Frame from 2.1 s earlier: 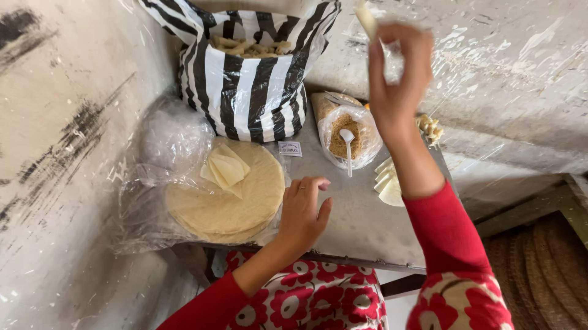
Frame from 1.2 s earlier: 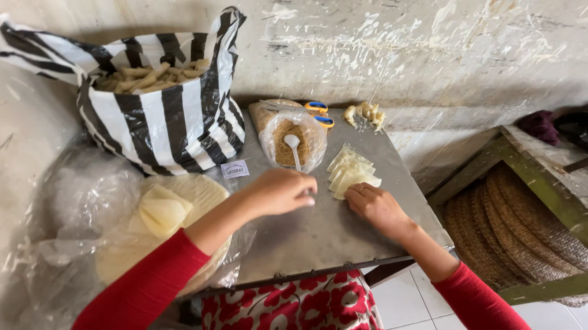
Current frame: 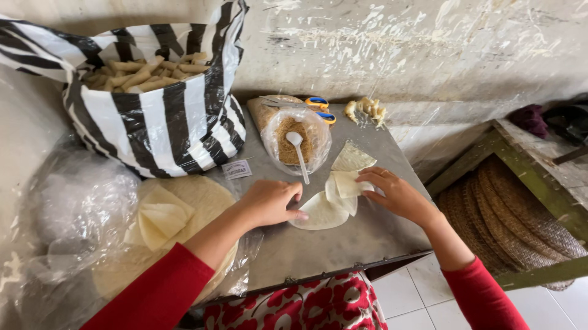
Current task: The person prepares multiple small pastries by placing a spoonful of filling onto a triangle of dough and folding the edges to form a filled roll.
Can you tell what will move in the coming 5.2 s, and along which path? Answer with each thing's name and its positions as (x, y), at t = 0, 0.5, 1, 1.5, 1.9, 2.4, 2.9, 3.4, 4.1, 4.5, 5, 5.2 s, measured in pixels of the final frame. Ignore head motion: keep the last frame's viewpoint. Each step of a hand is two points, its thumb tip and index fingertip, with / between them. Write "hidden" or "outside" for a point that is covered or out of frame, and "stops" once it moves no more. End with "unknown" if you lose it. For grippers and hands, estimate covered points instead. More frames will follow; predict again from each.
white plastic spoon: (299, 151) (299, 151) (299, 151) (299, 151) (299, 151) (299, 151) (307, 139) (311, 138) (316, 141) (312, 186) (319, 215) (323, 215)
triangular dough wrapper: (319, 214) (317, 210) (315, 206) (314, 209) (311, 210) (309, 215) (307, 216) (307, 214) (302, 217) stops
triangular dough wrapper: (338, 195) (338, 195) (341, 185) (356, 164) (355, 181) (359, 189) stops
triangular dough wrapper: (352, 183) (376, 171) stops
left hand: (306, 217)/(294, 199) (298, 209)/(293, 203) (289, 209)/(299, 195) (287, 210)/(308, 198) (284, 212)/(312, 198) (293, 219)/(290, 200) (292, 215)/(295, 197) (285, 218)/(287, 196) (279, 220)/(268, 205) stops
right hand: (365, 193)/(358, 180) (380, 158)/(382, 150) (346, 180)/(352, 175) (364, 160)/(363, 154) (371, 167)/(369, 164) (324, 178)/(306, 169) (320, 150)/(317, 145) (329, 134)/(319, 136) (347, 129)/(332, 135) (342, 160)/(330, 175) (347, 217)/(341, 221) (352, 228)/(347, 227)

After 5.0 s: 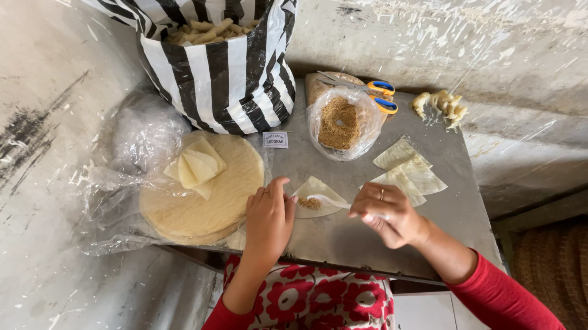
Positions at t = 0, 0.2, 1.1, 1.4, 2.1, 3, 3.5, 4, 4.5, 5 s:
white plastic spoon: (333, 203) (338, 204) (349, 143) stops
triangular dough wrapper: (315, 199) (315, 199) (313, 198) (309, 197) (304, 196) (310, 191) (309, 190) (308, 189) (309, 191) (310, 196)
left hand: (294, 198)/(287, 180) (294, 201)/(287, 181) (300, 222)/(297, 205) (299, 218)/(299, 210) (301, 207)/(297, 198) (297, 205)/(300, 199) (301, 195)/(297, 192) (301, 192)/(295, 192) (302, 194)/(298, 190) (305, 196)/(298, 185)
right hand: (361, 213)/(355, 216) (364, 226)/(361, 224) (330, 196)/(331, 184) (320, 195)/(320, 178) (313, 202)/(312, 179) (316, 203)/(320, 196) (314, 194)/(318, 189) (317, 190)/(319, 185) (318, 196)/(318, 191) (328, 201)/(318, 194)

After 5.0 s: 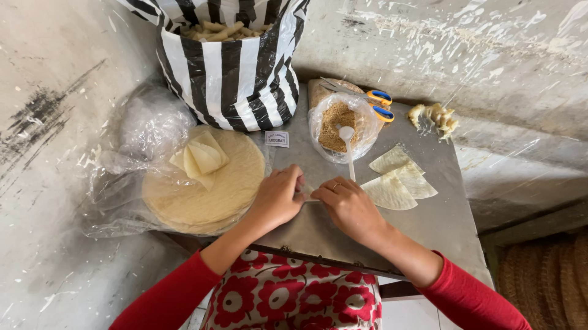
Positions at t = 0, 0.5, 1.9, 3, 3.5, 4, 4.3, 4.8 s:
white plastic spoon: (349, 148) (349, 148) (349, 148) (350, 137) (355, 126) (366, 136) (374, 132) (375, 130)
triangular dough wrapper: (310, 195) (314, 180) hidden hidden hidden hidden hidden hidden
triangular dough wrapper: (390, 192) (390, 192) (390, 187) (311, 178) stops
left hand: (304, 196)/(298, 184) (307, 178)/(302, 161) (323, 108)/(328, 90) (323, 205)/(312, 191) (312, 188)/(300, 182) (293, 180)/(290, 169) (288, 179)/(288, 169) (287, 177)/(286, 168)
right hand: (326, 201)/(317, 193) (325, 189)/(318, 168) (370, 172)/(366, 168) (351, 164)/(344, 151) (362, 140)/(360, 130) (383, 128)/(382, 131) (397, 125)/(392, 128) (399, 125)/(394, 129)

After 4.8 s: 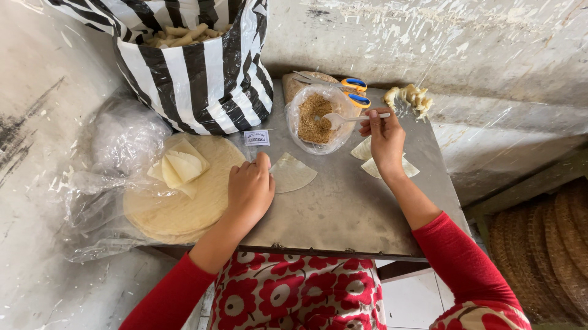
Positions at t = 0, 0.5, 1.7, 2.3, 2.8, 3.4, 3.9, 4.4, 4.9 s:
white plastic spoon: (350, 119) (354, 119) (316, 166) (338, 120) (320, 137) stops
left hand: (268, 176)/(266, 167) (267, 174)/(265, 165) (268, 175)/(266, 163) (267, 180)/(267, 162) (272, 195)/(271, 176) (274, 191)/(274, 189) (275, 187)/(275, 184) (280, 187)/(276, 178) (280, 177)/(276, 173)
right hand: (372, 111)/(368, 115) (386, 111)/(377, 116) (335, 161)/(334, 159) (356, 142)/(336, 128) (306, 175)/(312, 167) (294, 170)/(289, 158) (288, 192)/(286, 177) (288, 183)/(288, 178) (286, 175)/(287, 169)

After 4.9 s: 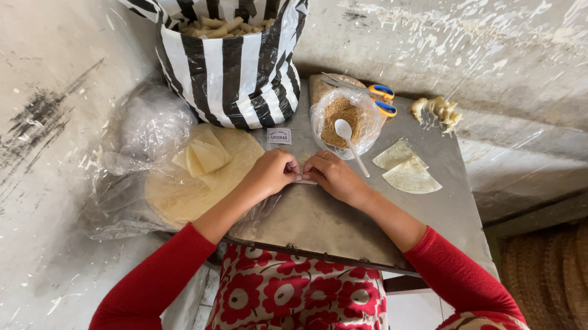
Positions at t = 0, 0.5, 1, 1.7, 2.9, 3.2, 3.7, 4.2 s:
triangular dough wrapper: (305, 174) (307, 171) (306, 170) (305, 169) (304, 167) (302, 166) (313, 138) hidden
left hand: (299, 177)/(295, 172) (302, 177)/(296, 173) (302, 176)/(295, 174) (299, 172)/(294, 171) (295, 164)/(293, 149) (304, 157)/(296, 141) (310, 142)/(309, 139) outside
right hand: (307, 176)/(308, 170) (320, 181)/(313, 177) (314, 174)/(316, 171) (315, 172)/(316, 167) (321, 174)/(306, 159) (332, 166)/(311, 144) (402, 124)/(397, 119) (412, 143)/(411, 142)

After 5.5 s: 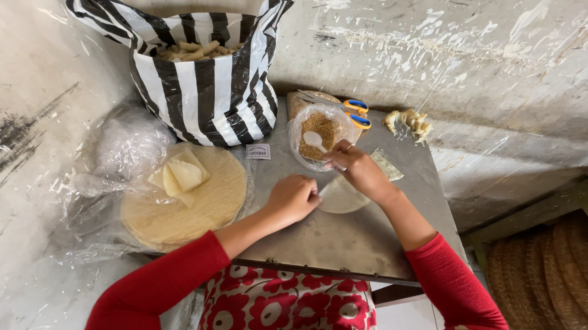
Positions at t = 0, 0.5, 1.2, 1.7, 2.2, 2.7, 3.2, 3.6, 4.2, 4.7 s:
white plastic spoon: (322, 148) (341, 139) (346, 140) (309, 174) (306, 177) (327, 155) (344, 150) (326, 157) (309, 166) (327, 139)
triangular dough wrapper: (341, 196) (294, 191) (284, 183) stops
left hand: (318, 199)/(309, 197) (267, 193)/(266, 188) (260, 191)/(258, 181) (262, 193)/(259, 177) (263, 195)/(260, 180) (267, 196)/(260, 182) (270, 198)/(262, 183) (268, 197)/(263, 181) (266, 196)/(263, 175) (270, 201)/(269, 184)
right hand: (332, 168)/(321, 157) (354, 136)/(349, 137) (374, 130)/(363, 135) (331, 156)/(322, 166) (326, 166)/(318, 171) (355, 143)/(340, 152) (373, 128)/(357, 146) (367, 135)/(347, 154) (327, 175)/(324, 173) (304, 166)/(307, 166)

